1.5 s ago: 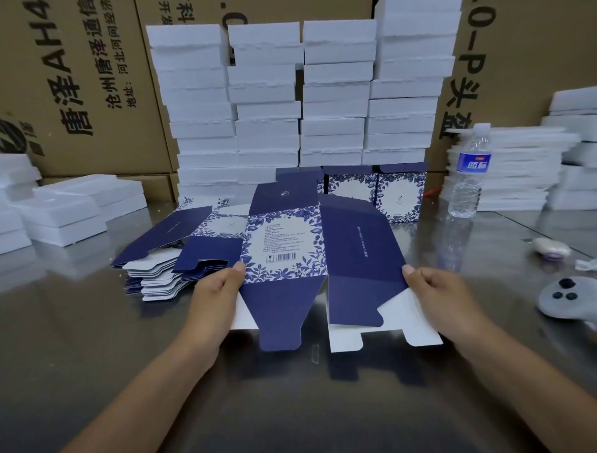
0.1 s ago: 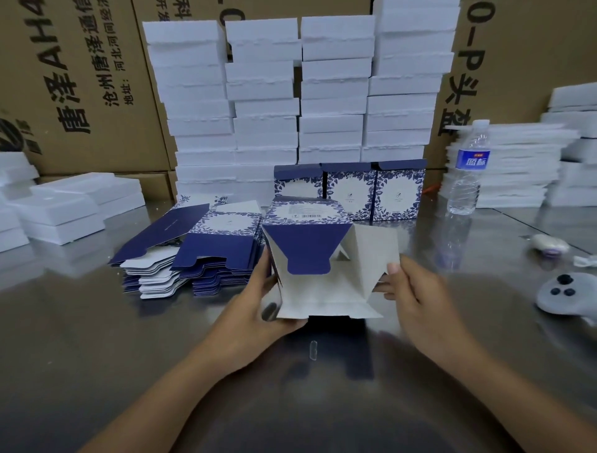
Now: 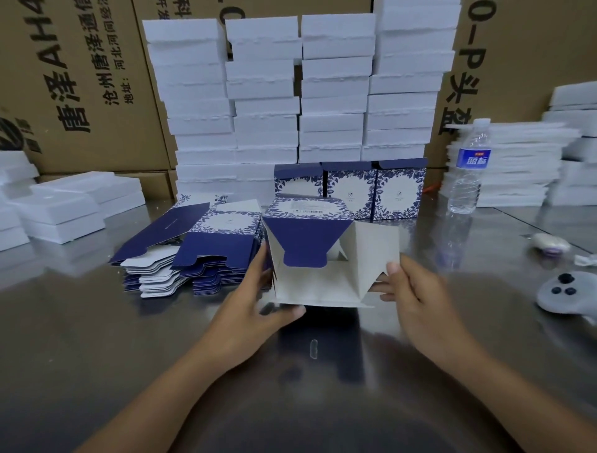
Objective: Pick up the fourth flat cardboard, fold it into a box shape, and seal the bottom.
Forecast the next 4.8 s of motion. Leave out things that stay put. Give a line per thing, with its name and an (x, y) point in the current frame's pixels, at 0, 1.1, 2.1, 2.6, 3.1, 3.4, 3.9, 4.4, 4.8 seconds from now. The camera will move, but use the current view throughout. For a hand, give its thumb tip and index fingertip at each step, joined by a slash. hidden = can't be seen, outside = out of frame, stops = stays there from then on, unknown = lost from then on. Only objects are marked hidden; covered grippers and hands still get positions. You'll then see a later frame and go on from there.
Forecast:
navy and white floral cardboard box: (317, 248) (284, 251) (308, 252) (317, 241) (321, 204) (319, 208) (298, 220) (316, 240) (323, 246)
left hand: (300, 308)/(273, 242) (283, 271)/(249, 231) (269, 258)/(268, 261) (280, 262)/(277, 259) (288, 270)/(298, 265) (305, 278)/(303, 320) (338, 293)/(318, 317) (342, 299)/(347, 320) (336, 301)/(329, 333)
right hand: (387, 262)/(370, 276) (355, 280)/(334, 290) (347, 290)/(360, 284) (359, 268)/(367, 320) (367, 261)/(377, 302) (364, 264)/(380, 318) (347, 271)/(371, 323) (337, 285)/(366, 333) (331, 293)/(349, 345)

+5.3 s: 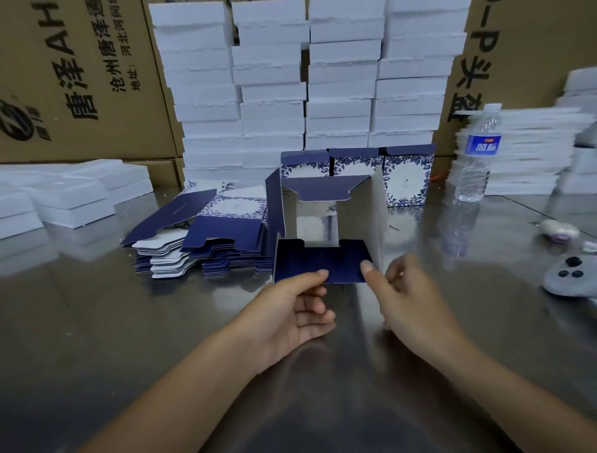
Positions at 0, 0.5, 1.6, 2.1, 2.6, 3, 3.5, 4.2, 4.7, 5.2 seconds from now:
navy and white floral cardboard box: (325, 226) (332, 240) (334, 260) (332, 260) (333, 255) (331, 253) (329, 252) (315, 254) (308, 252) (319, 256)
left hand: (334, 274)/(328, 293) (307, 262)/(289, 210) (323, 244)/(306, 237) (306, 239)/(298, 232) (306, 241)/(302, 235) (310, 243)/(306, 234) (306, 240)/(304, 233) (268, 220)/(274, 232) (252, 212)/(256, 240) (279, 222)/(279, 237)
right hand: (365, 257)/(384, 279) (362, 276)/(381, 212) (377, 251)/(394, 279) (363, 259)/(394, 286) (368, 263)/(402, 296) (360, 272)/(395, 308) (357, 285)/(389, 314) (347, 297)/(381, 318) (351, 294)/(377, 317) (359, 289)/(395, 310)

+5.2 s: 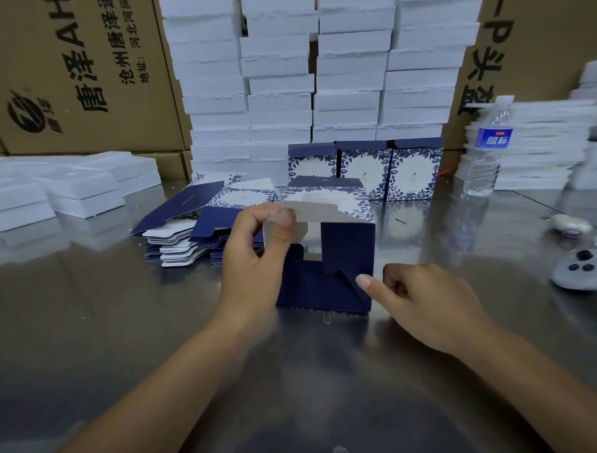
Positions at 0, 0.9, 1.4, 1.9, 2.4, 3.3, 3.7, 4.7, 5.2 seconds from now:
navy and white floral cardboard box: (326, 245) (351, 245) (362, 254) (355, 254) (356, 251) (359, 253) (360, 252) (361, 252) (370, 251)
left hand: (289, 209)/(288, 225) (320, 246)/(324, 209) (327, 242)/(301, 268) (310, 234)/(289, 271) (318, 249)/(295, 273) (322, 271)/(292, 293) (320, 278)/(291, 300) (319, 296)/(299, 302) (340, 272)/(309, 266)
right hand: (366, 278)/(401, 300) (368, 258)/(378, 204) (421, 215)/(404, 247) (412, 223)/(379, 224) (398, 233)/(372, 223) (396, 233)/(375, 221) (390, 235)/(374, 222) (399, 233)/(373, 227) (374, 248)/(386, 221)

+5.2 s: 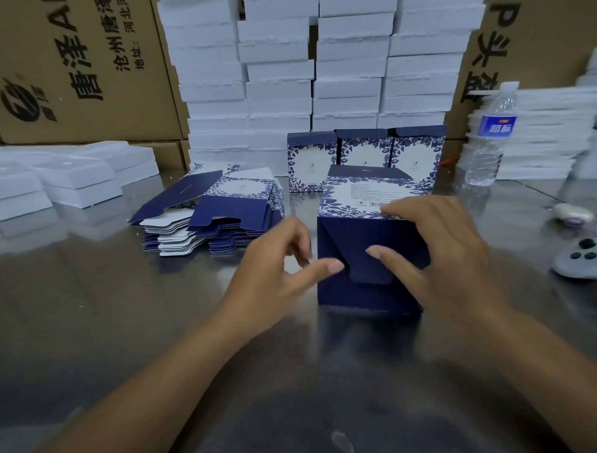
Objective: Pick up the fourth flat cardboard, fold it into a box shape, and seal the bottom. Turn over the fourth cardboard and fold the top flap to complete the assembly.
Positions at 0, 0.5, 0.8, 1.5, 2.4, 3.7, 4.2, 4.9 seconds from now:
navy and white floral cardboard box: (370, 238) (357, 251) (360, 252) (350, 247) (351, 242) (353, 239) (346, 239) (334, 218)
left hand: (340, 260)/(308, 254) (341, 234)/(341, 221) (342, 228)/(340, 230) (328, 225)/(323, 225) (308, 214)/(319, 207) (319, 240)/(310, 194) (298, 215)/(290, 174) (259, 209)/(284, 216)
right hand: (375, 236)/(386, 208) (365, 234)/(368, 223) (368, 229)/(369, 228) (381, 226)/(371, 212) (405, 214)/(386, 203) (374, 243)/(397, 194) (407, 216)/(406, 195) (399, 220)/(376, 234)

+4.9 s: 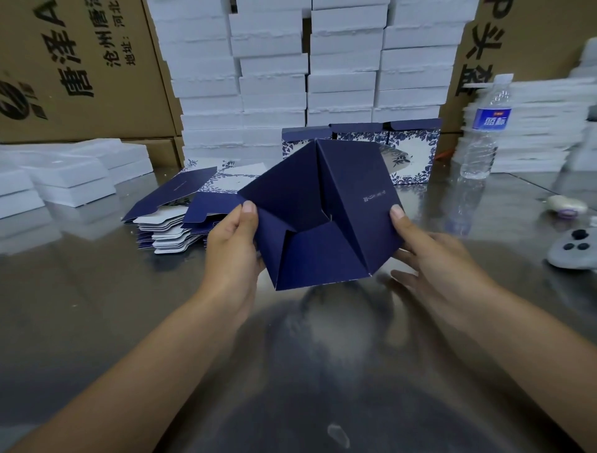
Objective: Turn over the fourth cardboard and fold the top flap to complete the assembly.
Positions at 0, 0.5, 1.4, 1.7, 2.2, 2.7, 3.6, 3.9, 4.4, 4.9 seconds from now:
navy and white floral cardboard box: (328, 213) (361, 200) (351, 197) (350, 200) (377, 193) (374, 204) (325, 220) (329, 226) (322, 217) (333, 228)
left hand: (253, 205)/(278, 211) (239, 189)/(248, 185) (312, 216)/(285, 177) (277, 189)/(273, 196) (323, 220)/(304, 178) (321, 225)/(299, 185) (253, 176)/(225, 174) (259, 193)/(217, 167) (279, 189)/(275, 170) (324, 220)/(322, 230)
right hand: (393, 213)/(371, 228) (422, 190)/(426, 184) (347, 244)/(383, 246) (412, 203)/(372, 211) (339, 199)/(346, 196) (363, 241)/(374, 235) (336, 100)/(303, 141) (340, 168)/(326, 196) (338, 217)/(342, 227) (340, 219)/(345, 228)

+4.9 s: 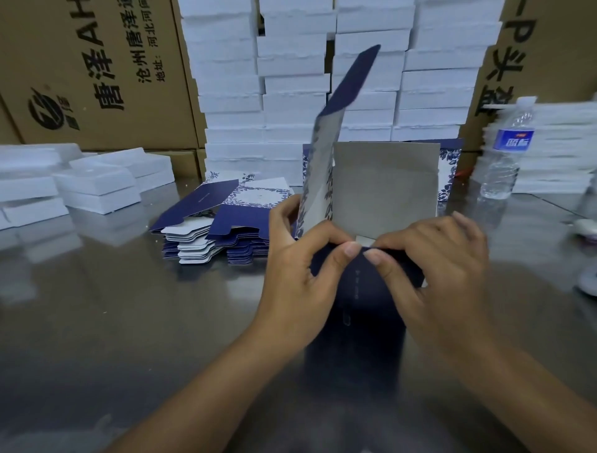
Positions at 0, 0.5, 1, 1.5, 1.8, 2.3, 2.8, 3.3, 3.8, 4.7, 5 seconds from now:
navy and white floral cardboard box: (366, 248) (369, 247) (365, 246) (359, 257) (352, 262) (345, 274) (367, 287) (382, 295) (400, 308) (413, 318) (422, 326)
left hand: (357, 240)/(356, 250) (349, 234)/(346, 249) (325, 227)/(320, 247) (301, 210)/(299, 233) (292, 206)/(299, 226) (285, 212)/(296, 199) (301, 219)/(320, 198) (312, 226)/(336, 203) (321, 234)/(347, 213) (323, 237)/(351, 217) (333, 241)/(358, 227)
right hand: (374, 239)/(377, 248) (396, 228)/(401, 251) (409, 225)/(414, 249) (426, 221)/(420, 240) (431, 224)/(412, 218) (410, 213)/(400, 263) (410, 238)/(432, 278) (415, 242)/(433, 270) (425, 240)/(429, 265) (429, 229)/(441, 254) (444, 231)/(481, 243)

